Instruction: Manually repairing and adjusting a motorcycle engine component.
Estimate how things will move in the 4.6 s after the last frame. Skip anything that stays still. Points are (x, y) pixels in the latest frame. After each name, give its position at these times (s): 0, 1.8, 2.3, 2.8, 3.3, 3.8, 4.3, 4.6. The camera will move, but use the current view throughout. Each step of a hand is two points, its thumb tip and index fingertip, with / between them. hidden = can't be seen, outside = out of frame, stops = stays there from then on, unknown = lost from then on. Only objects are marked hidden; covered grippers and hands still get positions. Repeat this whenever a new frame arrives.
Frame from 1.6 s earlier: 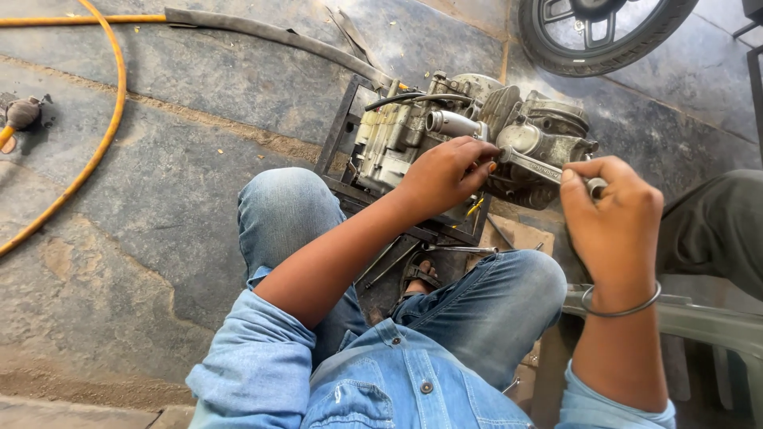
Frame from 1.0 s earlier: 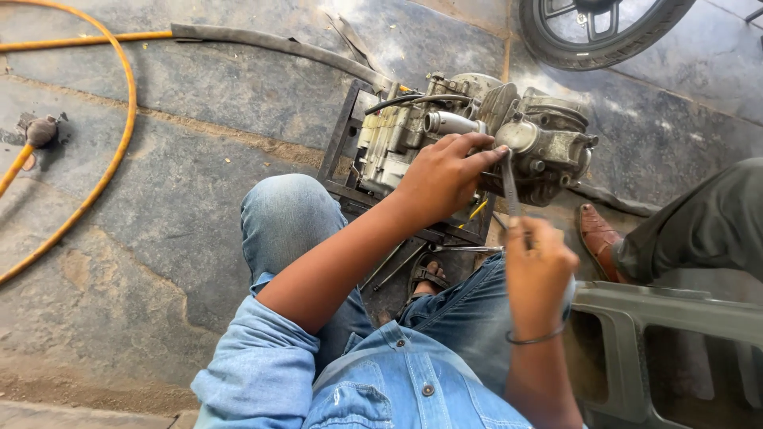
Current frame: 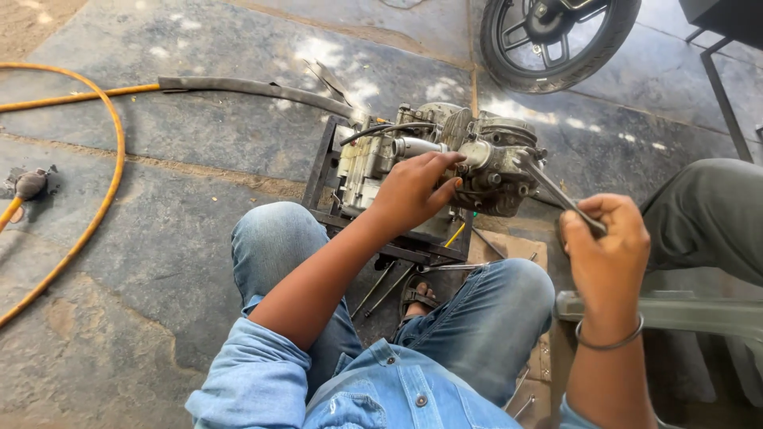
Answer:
silver open-ended wrench: (564, 199) hidden (537, 181) (542, 173) (540, 163) (517, 193) (492, 213) (470, 222)
left hand: (458, 183)/(460, 162) (476, 191)/(470, 178) (480, 188)/(469, 169) (466, 171)/(478, 138) (465, 174)/(470, 146) (460, 178)/(469, 166) (470, 174)/(470, 161) (468, 175)/(471, 166)

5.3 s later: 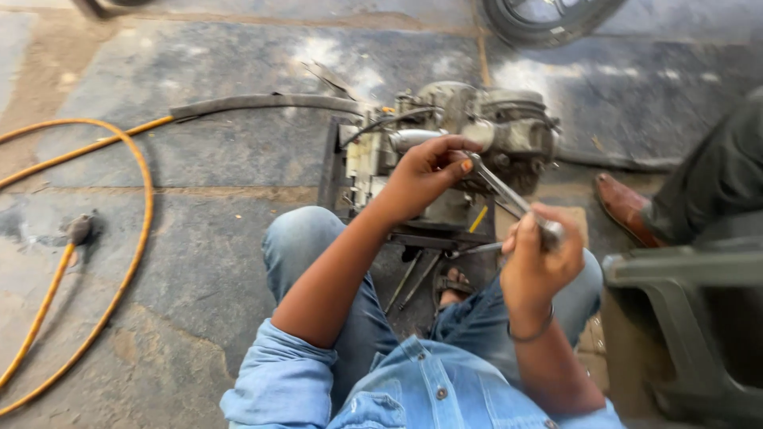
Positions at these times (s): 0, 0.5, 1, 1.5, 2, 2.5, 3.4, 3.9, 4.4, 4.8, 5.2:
silver open-ended wrench: (514, 199) (521, 121) (521, 144) (504, 198) (518, 138) (531, 130) (482, 201) (531, 193) (527, 121) (527, 115) (507, 111)
left hand: (469, 167)/(476, 148) (462, 157)/(463, 147) (465, 165)/(465, 151) (464, 170)/(469, 150) (474, 166)/(467, 154) (466, 169)/(466, 161) (451, 167)/(472, 152) (456, 155)/(461, 143) (461, 156)/(463, 137) (464, 161)/(471, 143) (483, 165)/(469, 149)
right hand: (528, 217)/(536, 208) (550, 92)/(544, 97) (536, 134)/(538, 138) (514, 208)/(519, 205) (542, 121)/(542, 128) (561, 97)/(553, 113) (484, 225)/(492, 224) (555, 185)/(560, 188) (562, 66)/(559, 94) (555, 51)/(550, 87) (516, 49)/(520, 77)

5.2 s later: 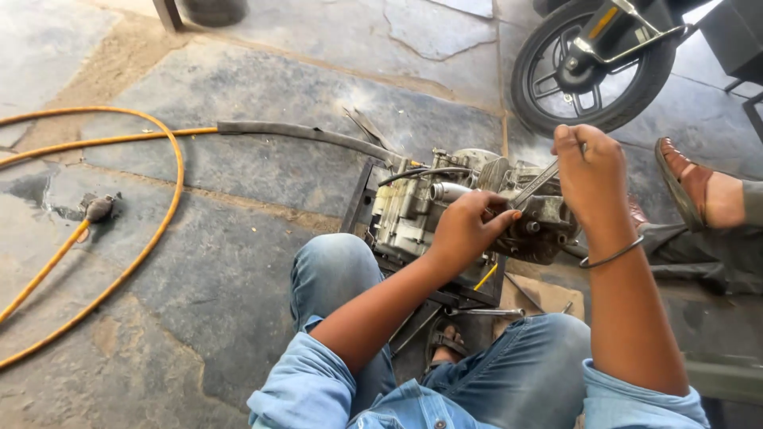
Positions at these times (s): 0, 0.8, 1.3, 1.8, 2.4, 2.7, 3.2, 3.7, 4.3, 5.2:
silver open-ended wrench: (544, 178) (538, 214) (545, 207) (531, 203) (516, 209) (528, 208) (536, 244) (546, 263) (542, 212) (538, 230)
left hand: (514, 219)/(502, 203) (505, 223)/(498, 207) (497, 222)/(505, 207) (496, 223)/(499, 195) (497, 227)/(499, 206) (495, 227)/(501, 204) (487, 225)/(503, 208) (489, 227)/(505, 212) (490, 224)/(498, 209) (497, 224)/(500, 209)
right hand: (561, 129)/(558, 152) (570, 186)/(558, 190) (612, 165)/(589, 174) (600, 147)/(583, 157) (556, 144)/(546, 154) (580, 159)/(565, 168) (577, 264)/(562, 259) (569, 278)/(591, 284) (575, 191)/(573, 192) (549, 227)/(551, 230)

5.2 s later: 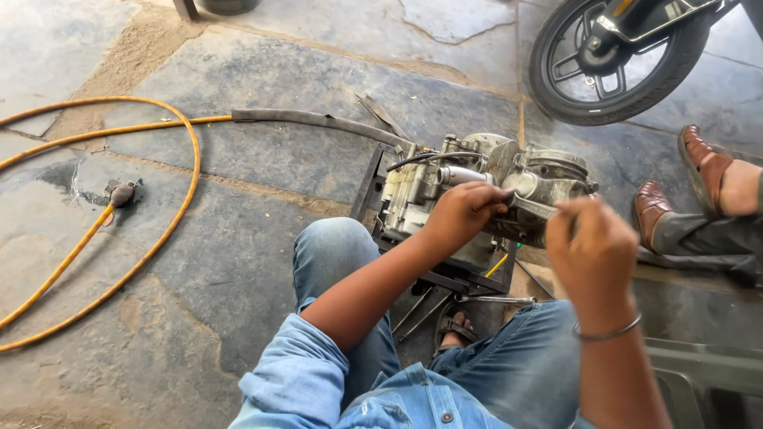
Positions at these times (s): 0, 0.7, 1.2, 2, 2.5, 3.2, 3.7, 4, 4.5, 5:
silver open-ended wrench: (545, 212) (512, 259) (545, 247) (582, 203) (553, 220) (559, 222) (557, 208) (526, 251) (595, 241) (563, 173)
left hand: (504, 208)/(508, 192) (505, 220)/(520, 208) (512, 229)/(518, 200) (508, 212)/(508, 202) (503, 211)/(507, 199) (505, 212)/(509, 192) (507, 212)/(511, 195) (507, 215)/(517, 203) (501, 207)/(505, 194) (501, 212)/(504, 198)
right hand: (558, 209)/(559, 212) (489, 283)/(494, 276) (562, 270)/(576, 252) (607, 189)/(603, 191) (563, 219)/(565, 228) (583, 217)/(581, 225) (577, 203)/(576, 210) (533, 268)/(533, 276) (630, 224)/(634, 230) (591, 146)/(596, 147)

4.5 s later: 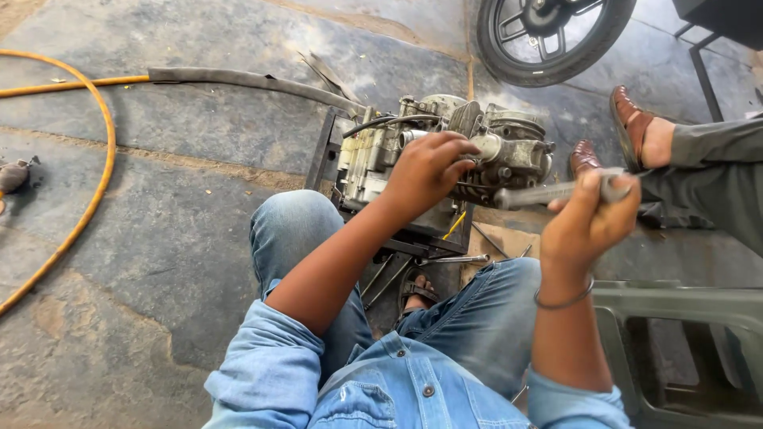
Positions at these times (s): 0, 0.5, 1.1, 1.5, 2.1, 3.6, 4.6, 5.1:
silver open-ended wrench: (560, 192) (526, 128) (501, 195) (535, 194) (540, 158) (505, 184) (468, 197) (448, 182)
left hand: (471, 165)/(474, 151) (470, 170)/(473, 155) (468, 176)/(476, 154) (471, 176)/(474, 156) (464, 162)/(477, 155) (471, 162)/(484, 148) (469, 157)/(475, 148) (464, 145)/(463, 138)
right hand: (593, 173)/(596, 178) (553, 100)/(557, 101) (508, 202)/(510, 207) (548, 206)/(550, 216) (567, 143)/(565, 151) (514, 188)/(518, 194) (465, 222)/(471, 211) (429, 192)/(420, 189)

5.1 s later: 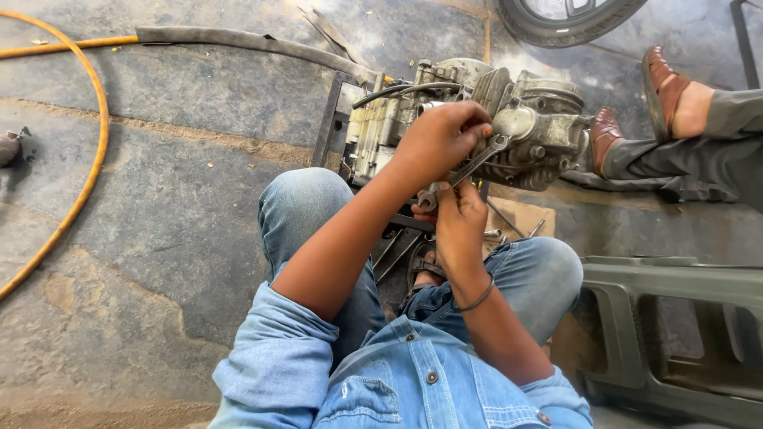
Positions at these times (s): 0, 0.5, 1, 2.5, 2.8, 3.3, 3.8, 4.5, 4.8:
silver open-ended wrench: (465, 170) (465, 166) (561, 171) (539, 152) (537, 161) (512, 175) (524, 196) (525, 163) (517, 174)
left hand: (486, 129)/(485, 121) (445, 93)/(440, 84) (481, 113)/(473, 93) (474, 117)/(466, 95) (476, 111)/(468, 93) (474, 109)/(468, 89) (467, 116)/(457, 97) (476, 135)/(471, 115) (472, 140)/(469, 118)
right hand: (443, 182)/(434, 177) (445, 170)/(436, 161) (566, 182)/(568, 161) (547, 152)/(539, 147) (546, 162)/(542, 156) (490, 205)/(492, 191) (528, 207)/(526, 184) (537, 168)/(528, 158) (522, 179)/(519, 170)

